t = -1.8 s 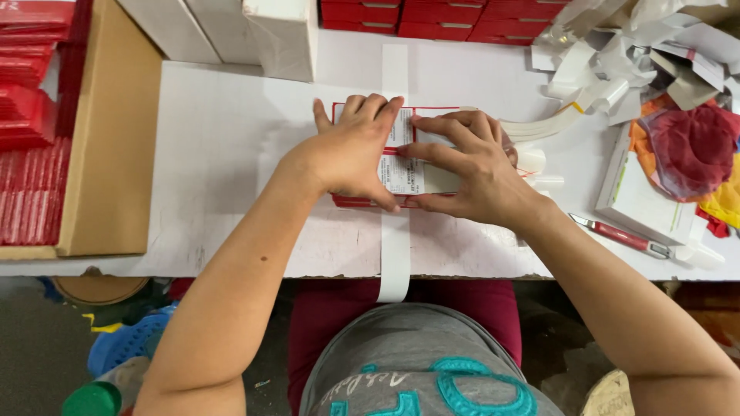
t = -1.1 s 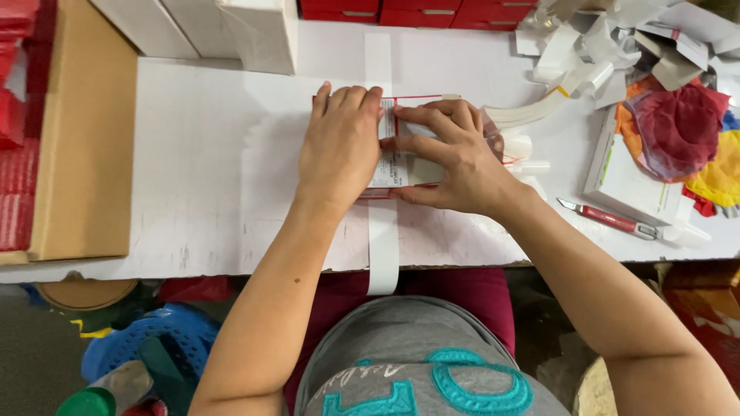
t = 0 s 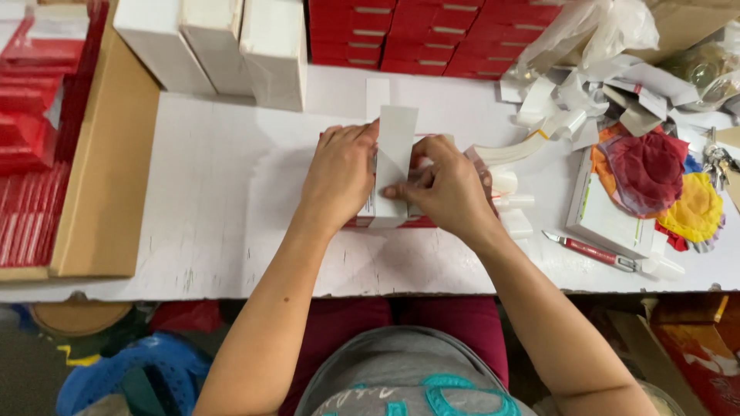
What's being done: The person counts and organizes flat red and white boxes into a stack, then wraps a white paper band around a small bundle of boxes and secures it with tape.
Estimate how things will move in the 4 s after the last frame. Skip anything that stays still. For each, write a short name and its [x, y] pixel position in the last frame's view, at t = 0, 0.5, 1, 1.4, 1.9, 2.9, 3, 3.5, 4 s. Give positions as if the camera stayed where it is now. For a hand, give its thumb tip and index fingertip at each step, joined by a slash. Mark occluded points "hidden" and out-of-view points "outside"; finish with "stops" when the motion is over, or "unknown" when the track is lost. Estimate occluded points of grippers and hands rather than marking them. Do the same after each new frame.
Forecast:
white paper band: [393, 173] [387, 171] [385, 185] [382, 183] [382, 177] [382, 165] [383, 163] [389, 187] [392, 186]
bundle of flat red and white boxes: [391, 180] [386, 181] [382, 186] [377, 186] [376, 186] [377, 174] [377, 173] [382, 184] [385, 188]
left hand: [369, 152]/[378, 123] [393, 148]/[373, 150] [384, 142]/[370, 155] [385, 141]/[371, 152] [389, 141]/[370, 147] [386, 137]/[377, 144] [386, 136]/[376, 144] [382, 141]/[379, 142] [387, 142]/[380, 143]
right hand: [384, 194]/[414, 176] [384, 196]/[423, 151] [411, 140]/[411, 135] [417, 215]/[350, 222] [409, 209]/[336, 221] [398, 205]/[338, 215] [404, 205]/[344, 212] [393, 143]/[371, 99] [381, 133]/[388, 81]

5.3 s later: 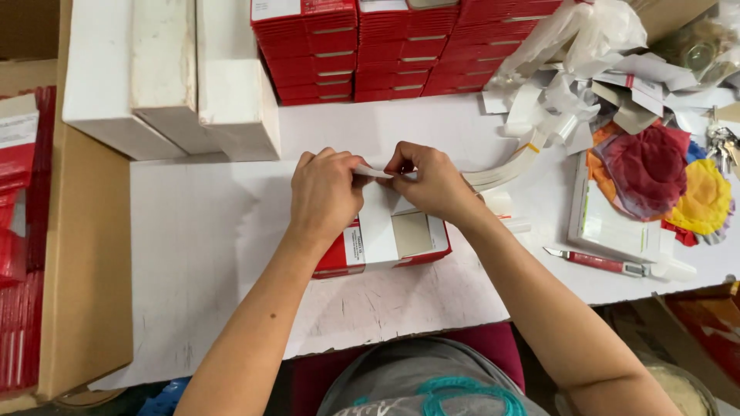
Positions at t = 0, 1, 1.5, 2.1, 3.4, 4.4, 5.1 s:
white paper band: [377, 220] [371, 218] [364, 224] [362, 227] [361, 224] [371, 225] [367, 239]
bundle of flat red and white boxes: [372, 224] [366, 222] [358, 220] [355, 223] [356, 222] [367, 223] [361, 224]
piece of clear tape: hidden hidden hidden hidden [483, 244] [541, 230] [361, 216]
left hand: [358, 176]/[365, 169] [380, 277]/[372, 206] [372, 278]/[361, 212] [370, 283]/[360, 213] [372, 279]/[363, 207] [378, 278]/[369, 209] [359, 271]/[361, 221]
right hand: [389, 174]/[394, 171] [397, 180]/[402, 172] [529, 266]/[511, 254] [495, 249]/[520, 215] [489, 254]/[497, 236] [584, 222]/[580, 208] [358, 237]/[360, 215]

